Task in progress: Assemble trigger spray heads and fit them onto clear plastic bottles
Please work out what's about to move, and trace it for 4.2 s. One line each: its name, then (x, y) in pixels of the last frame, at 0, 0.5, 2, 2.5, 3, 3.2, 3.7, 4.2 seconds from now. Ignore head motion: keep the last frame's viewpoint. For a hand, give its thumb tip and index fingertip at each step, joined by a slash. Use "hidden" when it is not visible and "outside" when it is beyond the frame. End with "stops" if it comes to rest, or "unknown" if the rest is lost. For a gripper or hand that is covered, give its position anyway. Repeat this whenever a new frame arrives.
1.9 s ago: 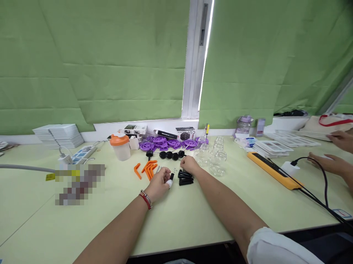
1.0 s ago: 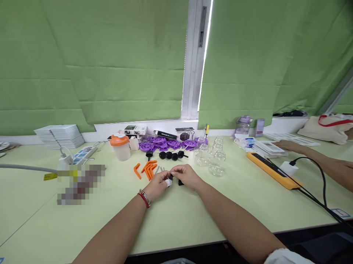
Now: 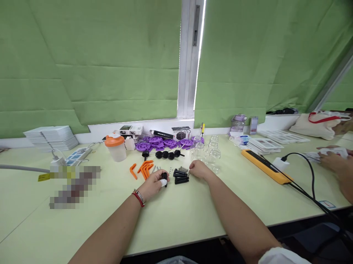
black plastic pump tube: (164, 178) (165, 179) (163, 182) (163, 193) (158, 195) (157, 195) (154, 199) (154, 199)
black plastic pump tube: (181, 180) (181, 180) (181, 180) (181, 180) (181, 180) (180, 181) (175, 184) (166, 180)
left hand: (167, 182)/(170, 177) (167, 182)/(170, 178) (169, 182)/(169, 181) (165, 187)/(164, 185) (158, 190)/(158, 188) (159, 187)/(159, 185) (161, 186)/(160, 181) (169, 178)/(168, 176)
right hand: (191, 173)/(190, 170) (191, 170)/(192, 171) (168, 178)/(166, 179) (164, 183)/(164, 186) (186, 178)/(186, 177) (185, 185)/(183, 181) (181, 186)/(180, 184) (180, 168)/(179, 170)

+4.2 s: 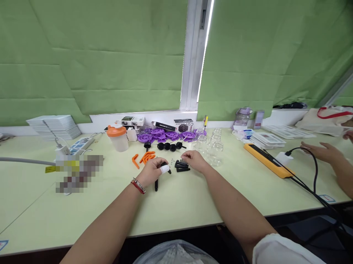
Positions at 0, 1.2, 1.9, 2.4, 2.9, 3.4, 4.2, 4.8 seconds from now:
left hand: (170, 168)/(169, 167) (171, 178)/(171, 176) (171, 178)/(171, 176) (171, 178)/(171, 178) (171, 178)/(168, 179) (171, 178)/(171, 178) stops
right hand: (181, 159)/(180, 161) (187, 164)/(186, 164) (187, 166)/(185, 166) (183, 161)/(181, 162) (169, 171)/(166, 171) (189, 154)/(185, 154) (187, 160)/(187, 163) (189, 160)/(188, 161)

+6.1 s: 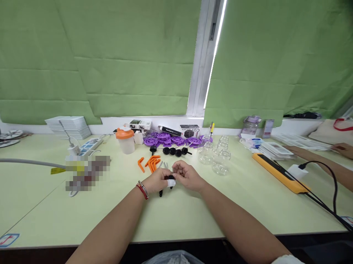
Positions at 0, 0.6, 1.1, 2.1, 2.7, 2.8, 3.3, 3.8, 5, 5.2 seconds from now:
black plastic pump tube: (171, 180) (171, 181) (171, 184) (166, 189) (165, 193) stops
black plastic pump tube: hidden hidden hidden (186, 180) (184, 174) (181, 175) (173, 181) (173, 183) (174, 179) (174, 179)
left hand: (177, 184)/(173, 185) (178, 184)/(174, 184) (174, 180)/(173, 176) (169, 180)/(171, 182) (172, 177)/(174, 169) (176, 177)/(178, 170) (178, 180)/(177, 181) (177, 181)/(177, 183) stops
right hand: (174, 175)/(173, 169) (174, 180)/(173, 180) (177, 178)/(169, 176) (189, 184)/(188, 180) (184, 175)/(183, 175) (181, 176)/(181, 177) (189, 169)/(188, 170) (188, 172)/(186, 173) stops

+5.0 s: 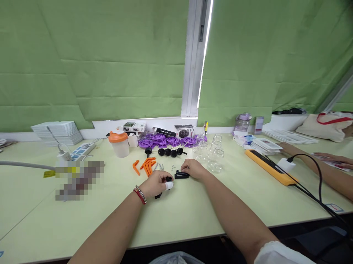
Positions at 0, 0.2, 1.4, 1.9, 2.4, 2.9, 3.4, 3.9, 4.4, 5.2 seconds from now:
small metal spring: hidden hidden hidden hidden hidden hidden (185, 166) (180, 161) (171, 173) hidden
right hand: (183, 170)/(181, 172) (183, 171)/(181, 172) (172, 175)/(169, 176) (187, 165)/(185, 166) (188, 164)/(185, 165) (189, 165)/(185, 163) (187, 167)/(184, 166) (181, 161)/(177, 161) (171, 171)/(168, 170) (170, 180)/(172, 179)

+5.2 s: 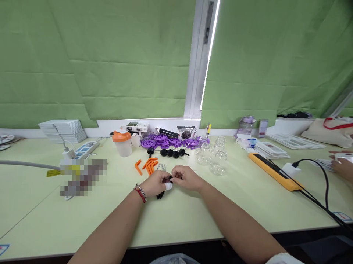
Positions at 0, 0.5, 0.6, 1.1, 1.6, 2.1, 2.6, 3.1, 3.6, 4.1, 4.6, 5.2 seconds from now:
black plastic pump tube: (170, 181) (170, 191) (169, 191) (167, 191) (167, 194) stops
black plastic pump tube: (183, 178) (183, 178) (183, 178) (183, 178) (182, 178) (178, 176) (178, 181) (174, 183) stops
left hand: (171, 185)/(170, 185) (166, 187)/(169, 185) (166, 187)/(167, 186) (166, 186)/(170, 179) (169, 187)/(171, 183) (174, 180)/(177, 173) (176, 181)/(175, 180) (174, 184)/(174, 183) (175, 185)/(173, 184) (175, 184)/(173, 183) (175, 184)/(173, 183) (173, 184)/(177, 177)
right hand: (172, 181)/(174, 180) (169, 184)/(170, 182) (168, 184)/(169, 182) (176, 173)/(175, 172) (184, 183)/(183, 180) (179, 180)/(178, 178) (185, 165)/(183, 166) (182, 170)/(180, 170) (183, 169)/(181, 172) (175, 175)/(172, 177) (177, 172)/(174, 174) (188, 169)/(185, 168)

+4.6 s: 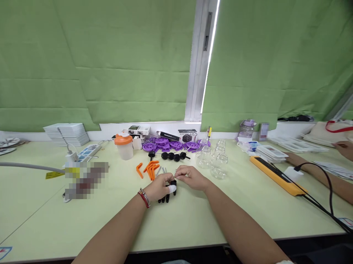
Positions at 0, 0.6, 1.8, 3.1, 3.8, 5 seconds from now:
small metal spring: hidden hidden hidden (192, 170) (191, 165) (179, 180)
right hand: (178, 175)/(175, 177) (189, 172)/(186, 171) (191, 175)/(189, 174) (194, 168)/(191, 169) (192, 165)/(193, 165) (183, 189)/(180, 179)

